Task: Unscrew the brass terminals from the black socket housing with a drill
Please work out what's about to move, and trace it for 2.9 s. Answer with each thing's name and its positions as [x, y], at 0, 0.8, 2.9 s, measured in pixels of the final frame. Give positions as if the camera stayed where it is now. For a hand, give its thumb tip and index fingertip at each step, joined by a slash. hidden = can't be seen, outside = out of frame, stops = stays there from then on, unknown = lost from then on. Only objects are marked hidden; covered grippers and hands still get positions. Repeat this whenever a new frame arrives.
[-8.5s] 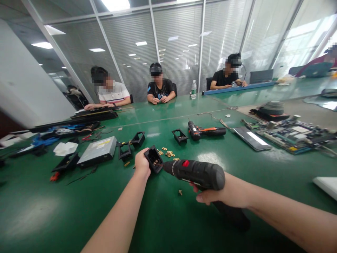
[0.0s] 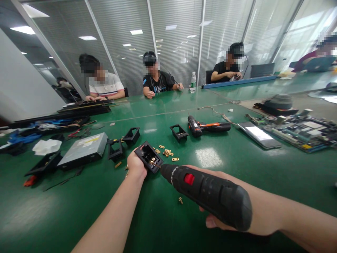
black cordless drill with red switches: [211, 195] [212, 194] [212, 183]
right hand: [210, 236]/[180, 169] [209, 235]/[176, 169] [207, 228]/[184, 186]

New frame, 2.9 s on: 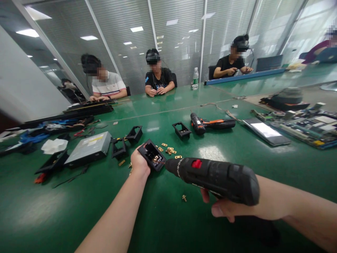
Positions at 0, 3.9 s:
black cordless drill with red switches: [217, 181] [222, 187]
right hand: [212, 227]/[188, 184] [207, 194]/[202, 209]

